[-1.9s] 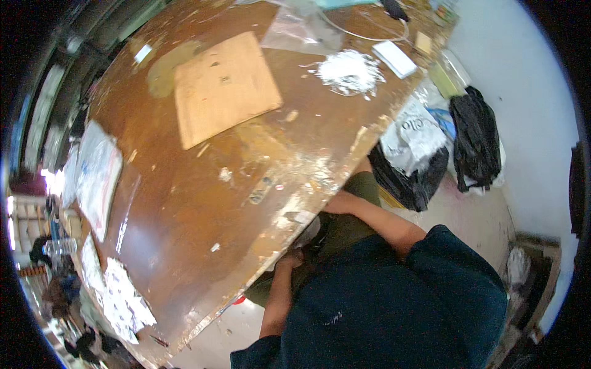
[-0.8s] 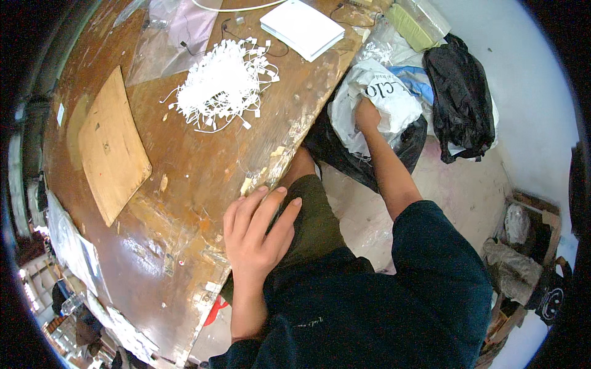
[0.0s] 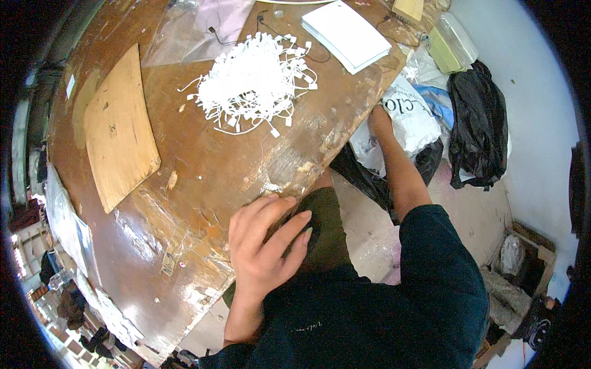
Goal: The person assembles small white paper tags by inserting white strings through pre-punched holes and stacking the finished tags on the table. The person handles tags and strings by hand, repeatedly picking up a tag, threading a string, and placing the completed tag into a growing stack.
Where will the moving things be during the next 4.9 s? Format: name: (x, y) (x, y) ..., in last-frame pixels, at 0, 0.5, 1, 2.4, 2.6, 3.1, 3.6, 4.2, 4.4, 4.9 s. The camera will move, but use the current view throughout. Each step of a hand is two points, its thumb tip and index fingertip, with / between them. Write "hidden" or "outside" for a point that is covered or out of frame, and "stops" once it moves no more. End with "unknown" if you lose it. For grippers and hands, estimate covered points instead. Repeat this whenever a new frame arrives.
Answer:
stack of printed tags with black circle: hidden hidden (382, 112) (177, 196) (156, 210) (139, 223) (135, 224) (137, 229) stops
pile of white strings: (251, 82) (251, 82) (251, 82) (251, 82) (251, 82) (251, 82) (251, 82) (233, 82) (222, 104) (181, 196)
white plastic bag with lettering: (399, 123) (404, 124) (391, 134) stops
left hand: (302, 231)/(305, 215) (311, 233)/(313, 213) (314, 227)/(314, 206) (172, 216)/(152, 182) (154, 231)/(139, 201) (120, 226)/(111, 215) (105, 237)/(115, 209) (108, 240)/(112, 218) (108, 239)/(112, 218) (117, 233)/(113, 220)
right hand: (371, 110)/(374, 104) (368, 101)/(372, 97) (377, 122)/(384, 120) (184, 211)/(184, 167) (164, 221)/(160, 178) (149, 234)/(139, 205) (140, 233)/(129, 198) (231, 100)/(213, 75) (241, 108)/(222, 93) (236, 120)/(231, 79)

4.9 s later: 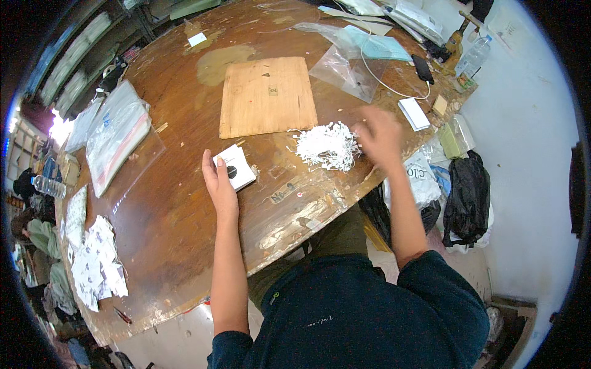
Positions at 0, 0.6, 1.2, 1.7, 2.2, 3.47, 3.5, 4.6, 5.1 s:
stack of printed tags with black circle: (235, 168) (231, 170) (228, 173) (225, 178) (195, 203) (203, 237) (202, 237) (178, 231) (178, 231)
stack of plain white tags: (414, 113) (397, 110) (262, 152) (251, 157) (229, 171) (251, 209) (251, 209) (255, 204) (255, 204)
left hand: (218, 159)/(208, 151) (210, 159)/(205, 151) (210, 156)/(209, 148) (214, 156)/(211, 147) (188, 176)/(189, 168) (229, 241)/(222, 188) (230, 242)/(221, 188) (217, 223)/(198, 204) (223, 222)/(203, 203)
right hand: (361, 131)/(367, 111) (393, 122)/(410, 103) (264, 163)/(279, 138) (252, 171)/(257, 153) (232, 194)/(221, 170) (273, 225)/(241, 192) (273, 226)/(241, 192) (315, 128)/(317, 128) (319, 124)/(319, 127)

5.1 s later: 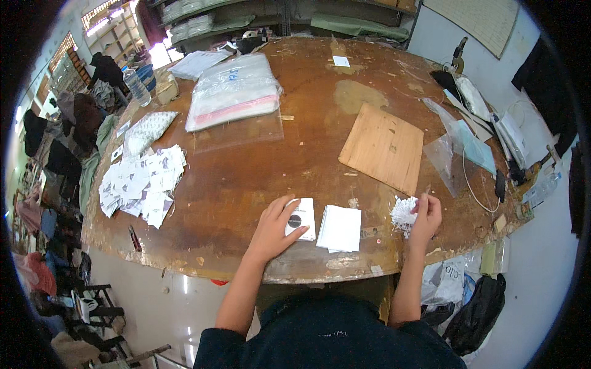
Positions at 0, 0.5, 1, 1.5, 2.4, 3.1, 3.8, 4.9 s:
stack of plain white tags: (340, 228) (340, 228) (340, 228) (340, 228) (346, 217) stops
white paper tag set: hidden hidden hidden hidden (344, 219) (316, 221) (323, 226) (318, 229)
left hand: (304, 227)/(296, 202) (300, 227)/(293, 202) (299, 227)/(292, 203) (296, 221)/(291, 201) (285, 204)/(278, 185) (314, 215)/(317, 210) (320, 221)/(320, 213) (317, 223)/(314, 214)
right hand: (415, 194)/(413, 196) (390, 197)/(390, 197) (365, 206)/(364, 200) (340, 256)/(353, 208) (335, 245)/(359, 197) (333, 210)/(331, 205) (338, 213)/(334, 212) (343, 219)/(343, 219)

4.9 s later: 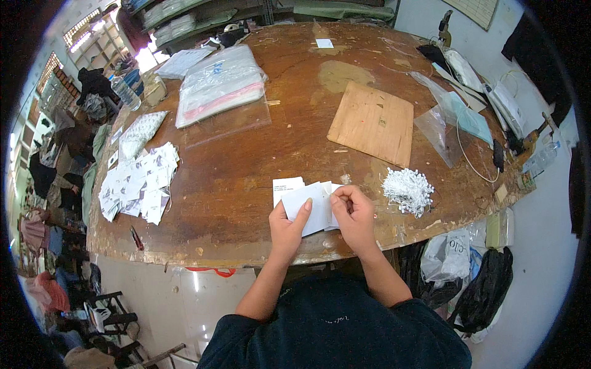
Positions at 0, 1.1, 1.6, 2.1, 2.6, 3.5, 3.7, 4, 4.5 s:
white paper tag set: (307, 207) (302, 211) (289, 206) (232, 219) (230, 227) stops
white paper tag set: hidden hidden hidden hidden hidden (286, 196) (266, 195) (286, 201) (296, 216)
left hand: (309, 202)/(305, 193) (307, 206)/(305, 202) (301, 220)/(307, 210) (238, 228)/(234, 215) (257, 214)/(251, 205) (278, 207)/(274, 196) (265, 206)/(263, 197) (279, 209)/(270, 189) (278, 208)/(282, 193)
right hand: (334, 196)/(334, 195) (321, 196)/(323, 193) (313, 201)/(313, 205) (294, 210)/(293, 184) (291, 216)/(291, 184) (299, 222)/(298, 181) (334, 221)/(335, 181) (342, 230)/(340, 195) (307, 244)/(297, 207)

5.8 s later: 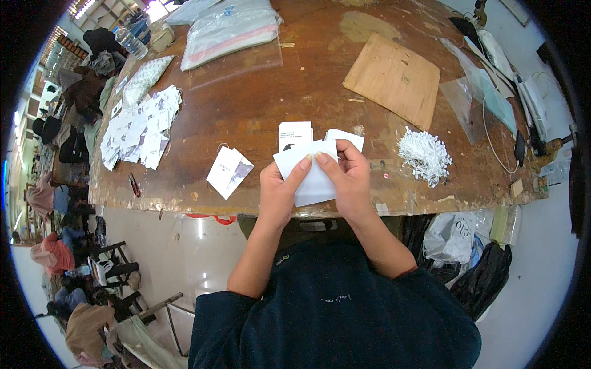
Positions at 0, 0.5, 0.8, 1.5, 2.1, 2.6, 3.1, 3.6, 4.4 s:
white paper tag set: (307, 173) (308, 174) (308, 176) (303, 190) (305, 195) (325, 195) (328, 197) (296, 175) (295, 177)
left hand: (305, 161)/(309, 155) (306, 160)/(310, 156) (303, 162)/(307, 159) (298, 177)/(302, 173) (304, 181)/(306, 175) (325, 181)/(330, 166) (326, 181)/(333, 168) (286, 162)/(286, 153) (295, 169)/(294, 164)
right hand: (324, 154)/(322, 147) (325, 153)/(321, 148) (338, 151)/(332, 147) (419, 125)/(421, 119) (440, 107)/(442, 101) (391, 125)/(392, 119) (370, 155)/(370, 143) (380, 141)/(378, 148) (308, 160)/(310, 158)

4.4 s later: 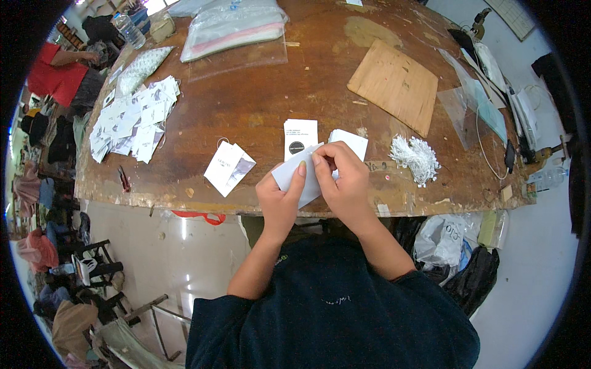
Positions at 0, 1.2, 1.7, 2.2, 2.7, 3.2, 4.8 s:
white paper tag set: (301, 175) (274, 161) (276, 161) (292, 167) (276, 175) (294, 197) (229, 167)
left hand: (302, 166)/(299, 162) (288, 174)/(294, 161) (290, 177)/(296, 164) (298, 171)/(295, 160) (280, 175)/(272, 171) (292, 185)/(283, 176) (275, 182)/(265, 170)
right hand: (316, 158)/(318, 156) (308, 160)/(295, 150) (308, 159)/(300, 155) (319, 164)/(312, 166) (367, 153)/(354, 159) (328, 182)/(324, 176) (299, 162)/(301, 120)

